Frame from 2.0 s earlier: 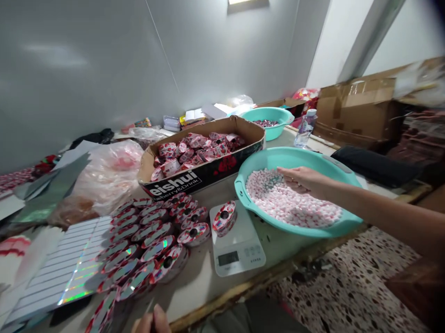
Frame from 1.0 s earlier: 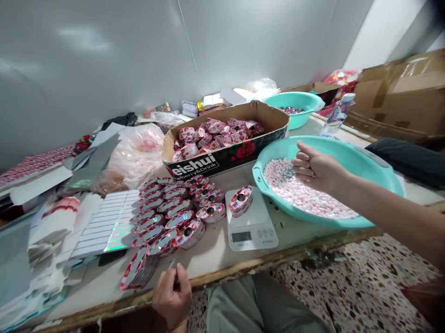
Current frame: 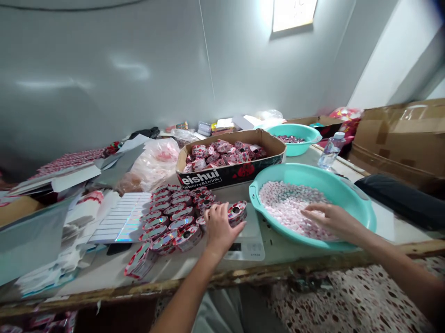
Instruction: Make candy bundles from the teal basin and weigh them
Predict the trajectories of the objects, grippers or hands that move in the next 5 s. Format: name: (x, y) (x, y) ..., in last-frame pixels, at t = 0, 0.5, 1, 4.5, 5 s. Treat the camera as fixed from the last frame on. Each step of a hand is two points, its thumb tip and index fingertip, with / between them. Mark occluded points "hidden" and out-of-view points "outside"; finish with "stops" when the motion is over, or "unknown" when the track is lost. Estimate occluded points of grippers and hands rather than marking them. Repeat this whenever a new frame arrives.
pink oval candy container: (236, 213) (258, 178) (279, 175) (238, 215) (238, 215)
left hand: (242, 222)/(231, 206) (248, 185)/(256, 172) (268, 179)/(281, 168) (235, 217)/(223, 200) (234, 213)/(224, 200)

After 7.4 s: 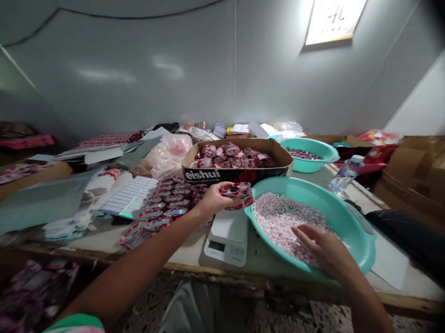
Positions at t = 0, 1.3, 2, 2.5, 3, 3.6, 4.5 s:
pink oval candy container: (237, 195) (231, 214) (229, 215) (229, 215) (227, 216) (262, 183) (266, 188)
left hand: (244, 203)/(238, 188) (235, 223)/(232, 209) (192, 223)/(186, 211) (198, 222)/(193, 212) (223, 222)/(226, 212) (251, 187)/(262, 179) (256, 192)/(267, 183)

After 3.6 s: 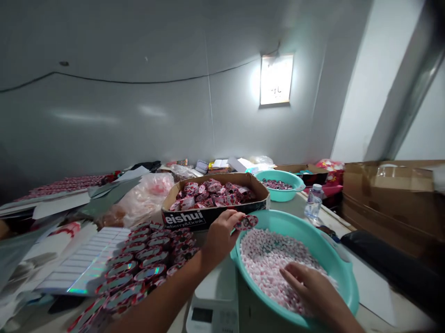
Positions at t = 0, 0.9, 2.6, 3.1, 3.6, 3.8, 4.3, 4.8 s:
pink oval candy container: (245, 223) (250, 227) (206, 271) (218, 265) (218, 265) (218, 265) (218, 265) (214, 261)
left hand: (236, 228)/(245, 218) (242, 233)/(251, 222) (212, 283)/(206, 261) (220, 277)/(216, 256) (194, 282)/(188, 264) (174, 306)/(171, 292) (174, 313)/(173, 305) (215, 268)/(214, 255)

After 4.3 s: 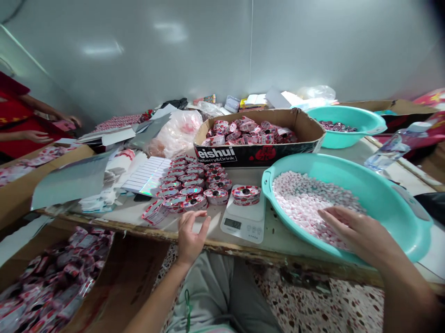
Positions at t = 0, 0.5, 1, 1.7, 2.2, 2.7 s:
pink oval candy container: (245, 194) (242, 191) (283, 156) (285, 163) (249, 167) (244, 192)
left hand: (208, 218)/(207, 213) (243, 196)/(242, 186) (276, 160)/(287, 150) (274, 167)/(287, 160) (256, 176)/(248, 161) (248, 200)/(244, 187)

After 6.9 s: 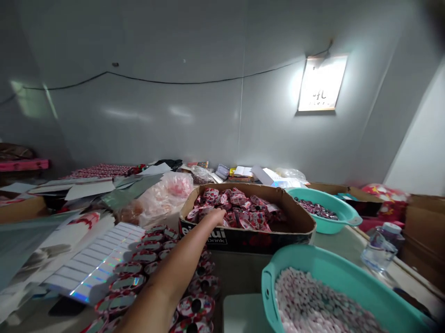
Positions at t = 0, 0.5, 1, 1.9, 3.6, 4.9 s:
pink oval candy container: hidden (223, 199) (283, 266) (349, 322) (330, 313) (329, 312)
handful of pink-white candies: hidden hidden hidden (376, 298) (350, 291) (337, 289)
left hand: (223, 229)/(227, 217) (224, 207)/(225, 197) (281, 256)/(276, 254) outside/(347, 305) outside/(331, 296) outside/(331, 296)

